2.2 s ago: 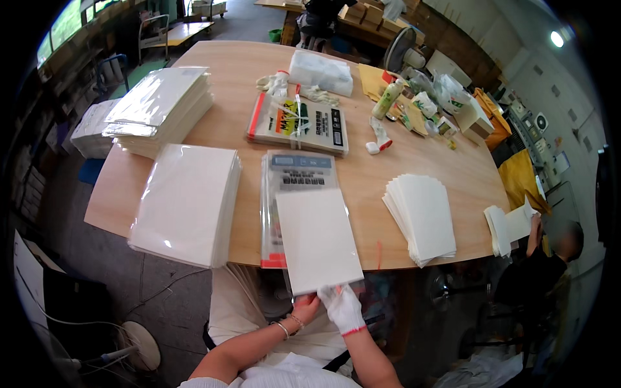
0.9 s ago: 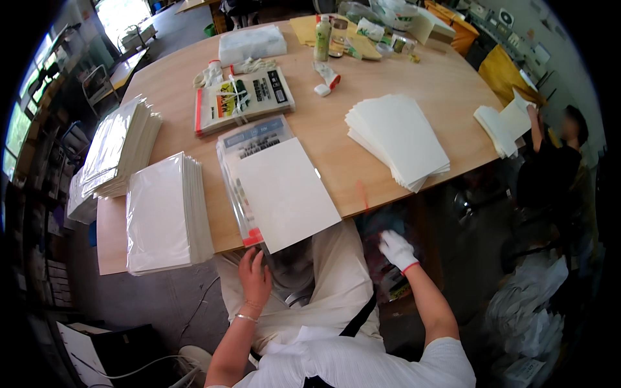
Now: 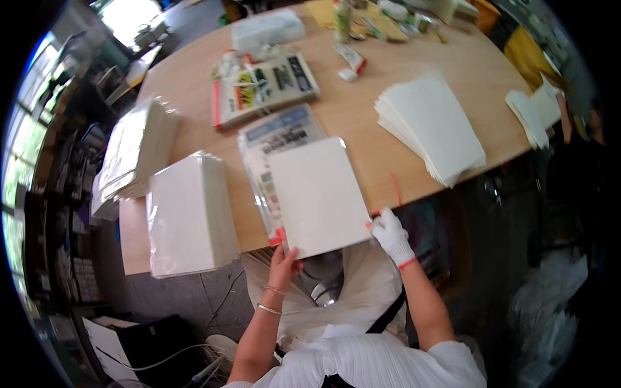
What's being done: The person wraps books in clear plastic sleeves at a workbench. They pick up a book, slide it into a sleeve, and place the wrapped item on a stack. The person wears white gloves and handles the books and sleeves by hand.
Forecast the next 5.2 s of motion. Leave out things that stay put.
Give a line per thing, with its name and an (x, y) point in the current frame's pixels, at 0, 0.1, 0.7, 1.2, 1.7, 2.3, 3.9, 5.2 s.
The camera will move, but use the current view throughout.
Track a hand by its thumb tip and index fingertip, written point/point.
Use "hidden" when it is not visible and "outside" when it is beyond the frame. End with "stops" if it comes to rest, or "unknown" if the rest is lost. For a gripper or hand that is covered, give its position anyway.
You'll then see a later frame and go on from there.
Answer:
white booklet in clear sleeve: (318, 197) (315, 201) (179, 217) stops
thin white booklet: (441, 126) (441, 126) (441, 126) (444, 126) (434, 120) (369, 242) (355, 213) (326, 185)
clear printed plastic sleeve: hidden hidden (295, 169) (295, 169) (291, 167) (299, 165) (309, 177) (326, 186)
left hand: (291, 247)/(295, 243) (289, 247)/(290, 241) (164, 257)/(159, 245) (156, 265)/(150, 257) (295, 223)/(288, 203) (284, 192)/(283, 181) (338, 226)/(347, 217) (297, 261)/(297, 253)
right hand: (370, 225)/(374, 218) (364, 233)/(365, 220) (217, 248)/(212, 240) (443, 180)/(447, 176) (478, 150)/(467, 157) (421, 253)/(409, 239) (386, 252)/(382, 247) (445, 256)/(445, 251)

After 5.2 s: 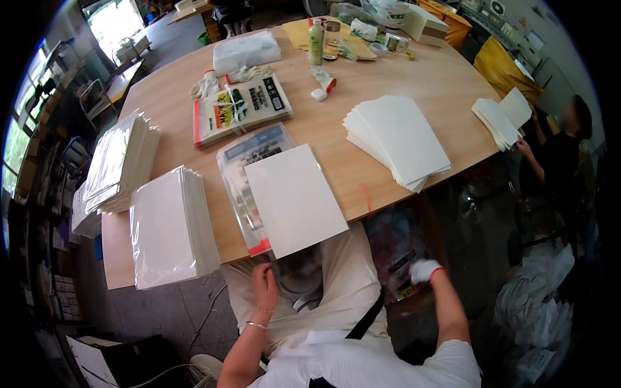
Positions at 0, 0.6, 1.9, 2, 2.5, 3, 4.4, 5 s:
thin white booklet: (296, 199) (295, 205) (160, 230) stops
thin white booklet: (409, 138) (409, 138) (409, 138) (409, 138) (402, 135) (411, 136) (321, 231) (295, 198)
clear printed plastic sleeve: (296, 199) (294, 205) (160, 230) stops
clear printed plastic sleeve: hidden hidden (258, 188) (258, 188) (265, 181) (269, 185) (304, 213) (294, 198)
left hand: (273, 272)/(273, 264) (275, 261)/(269, 262) (143, 272)/(135, 263) (132, 283)/(122, 279) (268, 240)/(266, 228) (262, 207)/(260, 206) (323, 256)/(322, 247) (287, 263)/(298, 260)
right hand: (419, 260)/(419, 255) (347, 232)/(347, 232) (226, 245)/(220, 240) (284, 232)/(279, 223) (408, 180)/(413, 171) (439, 164)/(435, 162) (353, 267)/(350, 264) (304, 265)/(304, 259)

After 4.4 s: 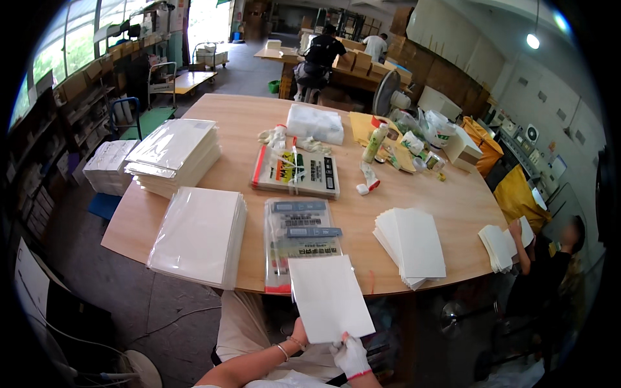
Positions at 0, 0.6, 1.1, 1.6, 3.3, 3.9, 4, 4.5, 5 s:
thin white booklet: (330, 296) (322, 260) (320, 262) (326, 265) (196, 231) stops
thin white booklet: (419, 242) (419, 242) (419, 242) (419, 242) (422, 243) (431, 244) (415, 255) (341, 291) (338, 290)
clear printed plastic sleeve: (323, 276) (321, 261) (319, 263) (324, 266) (196, 231) stops
left hand: (320, 317)/(322, 310) (289, 311)/(297, 313) (282, 314)/(291, 314) (284, 311)/(281, 307) (253, 289)/(255, 280) (290, 262)/(290, 261) (287, 257)/(287, 256) (290, 253)/(286, 256) (298, 271)/(292, 270)
right hand: (346, 332)/(344, 329) (307, 316)/(309, 312) (433, 312)/(432, 311) (354, 308)/(354, 308) (410, 279)/(418, 275) (439, 269)/(439, 267) (432, 284)/(432, 276) (368, 324)/(365, 318) (355, 322)/(355, 318)

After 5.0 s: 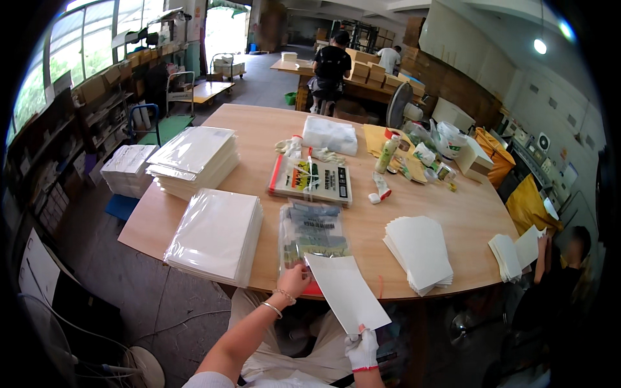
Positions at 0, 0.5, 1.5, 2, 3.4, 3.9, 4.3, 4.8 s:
thin white booklet: (347, 293) (348, 288) (322, 264) (317, 270) (320, 262) (331, 248) (338, 227) (331, 211)
clear printed plastic sleeve: (314, 242) (319, 258) (323, 262) (318, 269) (320, 261) (331, 248) (338, 227) (330, 211)
left hand: (309, 274)/(304, 273) (332, 281)/(335, 279) (292, 314)/(300, 318) (278, 312)/(288, 318) (288, 290)/(293, 294) (305, 256)/(305, 260) (326, 244)/(327, 242) (317, 281)/(313, 265)
right hand: (362, 325)/(363, 321) (362, 325)/(362, 320) (301, 318)/(304, 315) (412, 341)/(414, 342) (351, 294)/(348, 300) (358, 280)/(359, 282) (354, 270)/(352, 267) (352, 260)/(351, 251)

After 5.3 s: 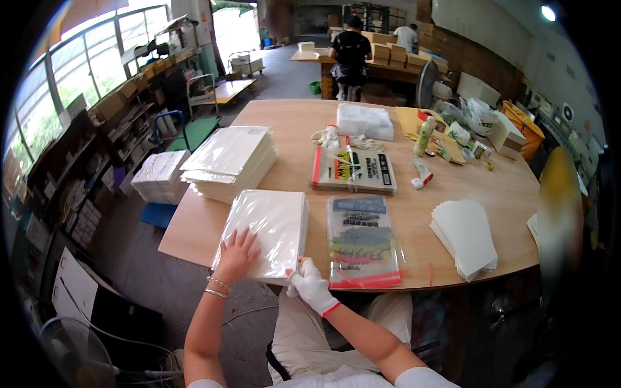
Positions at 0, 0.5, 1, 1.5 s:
thin white booklet: (469, 235) (469, 235) (475, 236) (443, 268)
left hand: (257, 249)/(253, 231) (260, 254)/(260, 240) (353, 274)/(356, 264) (352, 261)/(353, 258)
right hand: (293, 272)/(297, 263) (446, 284)/(449, 282) (483, 267)/(480, 268) (475, 290)/(473, 279)

